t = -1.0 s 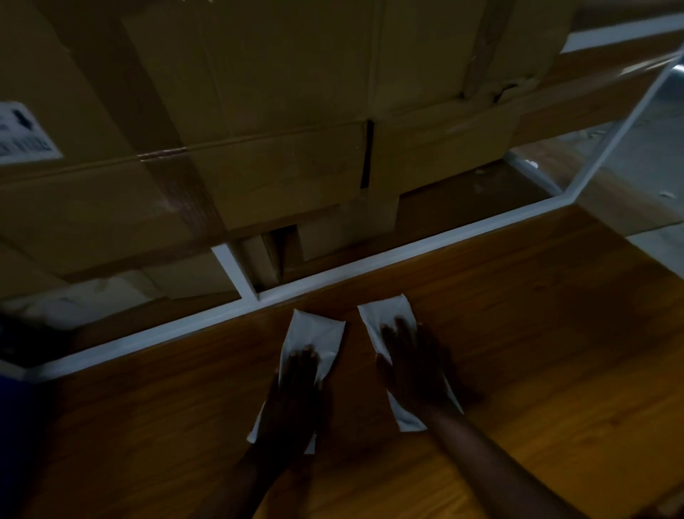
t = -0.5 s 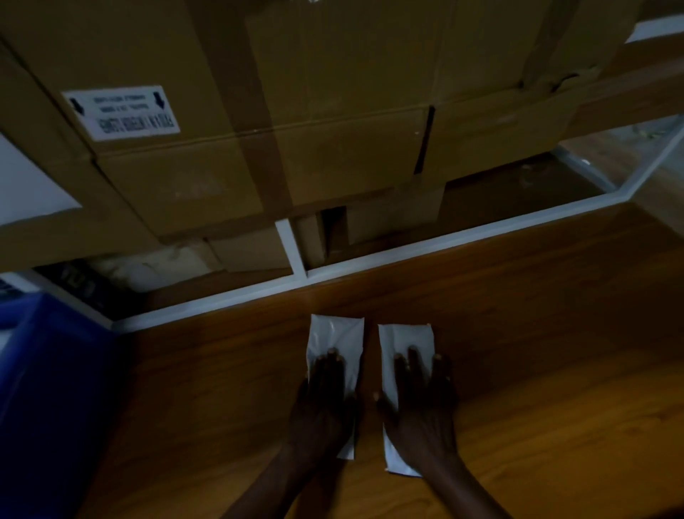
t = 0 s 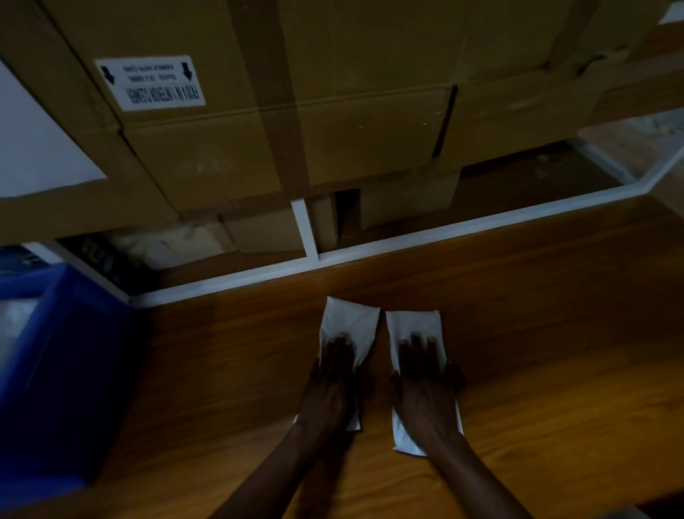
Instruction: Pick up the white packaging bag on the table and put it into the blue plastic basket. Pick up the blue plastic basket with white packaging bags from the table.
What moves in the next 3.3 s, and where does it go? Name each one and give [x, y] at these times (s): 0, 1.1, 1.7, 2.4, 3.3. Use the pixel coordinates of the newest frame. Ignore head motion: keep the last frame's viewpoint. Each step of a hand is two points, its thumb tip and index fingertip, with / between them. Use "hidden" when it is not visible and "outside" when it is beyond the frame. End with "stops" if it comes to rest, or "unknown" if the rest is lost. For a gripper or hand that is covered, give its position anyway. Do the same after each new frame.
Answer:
white packaging bag: [340, 364] outside outside outside outside
white packaging bag: [421, 380] outside outside outside outside
left hand: [354, 379]/[346, 345] outside outside outside outside
right hand: [395, 379]/[407, 354] outside outside outside outside

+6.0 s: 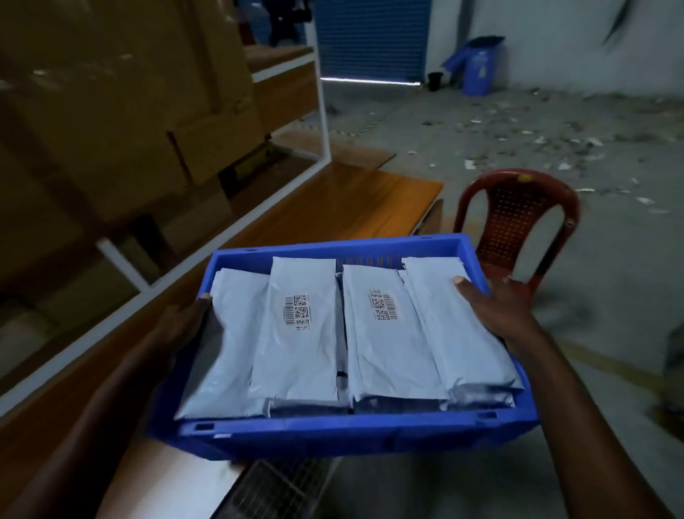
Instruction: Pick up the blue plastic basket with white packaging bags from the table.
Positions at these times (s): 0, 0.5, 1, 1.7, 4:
white packaging bag: [300, 329] [375, 279] [427, 244] [519, 223] [482, 262]
white packaging bag: [389, 332] [448, 301] [496, 275] [583, 250] [513, 275]
blue plastic basket: [347, 348] [409, 307] [456, 276] [543, 249] [496, 274]

